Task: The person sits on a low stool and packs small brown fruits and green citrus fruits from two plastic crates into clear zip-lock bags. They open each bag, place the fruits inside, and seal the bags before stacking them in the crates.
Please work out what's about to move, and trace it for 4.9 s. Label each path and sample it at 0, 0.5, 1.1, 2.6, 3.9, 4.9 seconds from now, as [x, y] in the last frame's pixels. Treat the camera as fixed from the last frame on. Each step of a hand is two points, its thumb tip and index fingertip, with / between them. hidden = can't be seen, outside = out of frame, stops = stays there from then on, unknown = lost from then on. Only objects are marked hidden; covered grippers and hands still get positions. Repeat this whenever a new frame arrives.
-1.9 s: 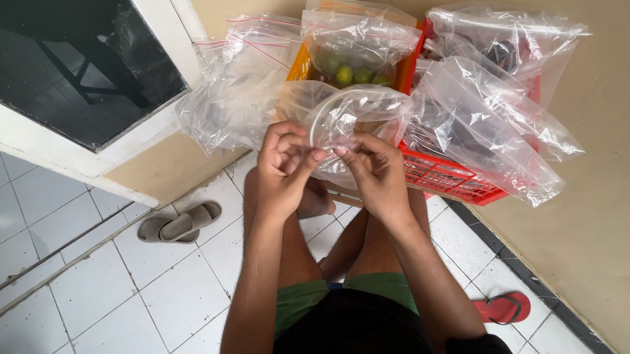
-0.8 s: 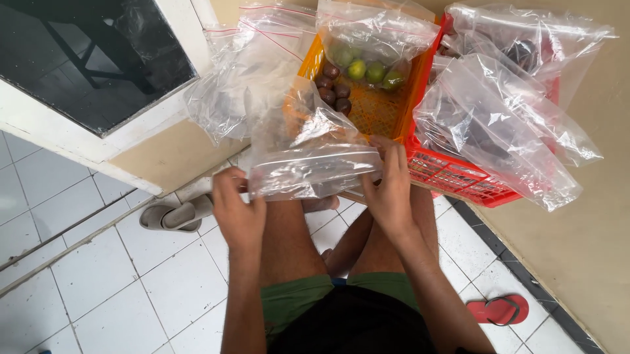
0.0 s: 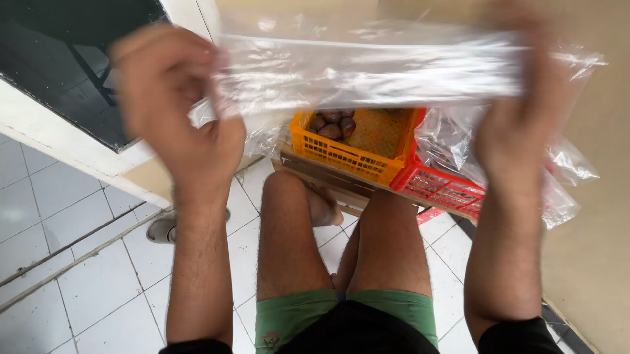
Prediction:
empty clear zip-lock bag: [366, 69] [323, 116] [325, 174] [309, 207] [374, 101] [365, 110]
left hand: [219, 103]/[214, 83] [261, 141]/[254, 133] [281, 221]/[272, 208] [244, 215]/[253, 206] [343, 104]/[338, 81] [322, 98]/[330, 103]
right hand: [501, 100]/[491, 57] [397, 147]/[381, 120] [372, 214]/[368, 210] [374, 201]/[369, 191] [411, 96]/[403, 101] [440, 95]/[424, 95]

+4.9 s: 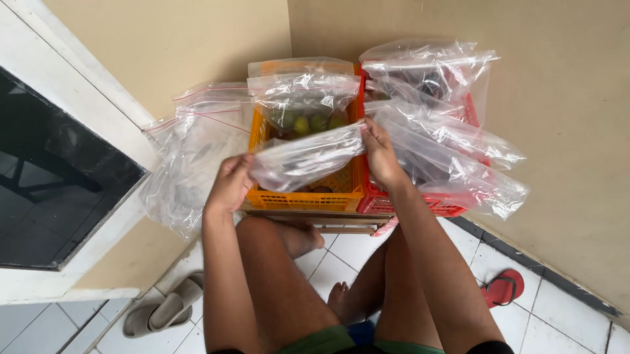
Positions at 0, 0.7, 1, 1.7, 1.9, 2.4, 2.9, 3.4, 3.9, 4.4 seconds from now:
empty clear zip-lock bag: [307, 157] [310, 138] [312, 136] [304, 137] [297, 144] [315, 132] [304, 138] [291, 129] [284, 112] [282, 128]
left hand: [262, 158]/[271, 160] [259, 141]/[259, 130] [255, 140]/[265, 136] [237, 144]/[248, 136] [262, 161]/[248, 140] [275, 156]/[251, 152] [252, 143]/[263, 130] [239, 143]/[243, 134] [236, 141]/[241, 134] [230, 149]/[227, 140]
right hand: [371, 126]/[357, 128] [359, 127]/[352, 125] [368, 122]/[364, 115] [361, 127]/[349, 113] [335, 145]/[339, 127] [354, 137]/[369, 106] [344, 138]/[336, 148] [351, 129]/[348, 124] [337, 103]/[328, 94] [317, 131]/[319, 115]

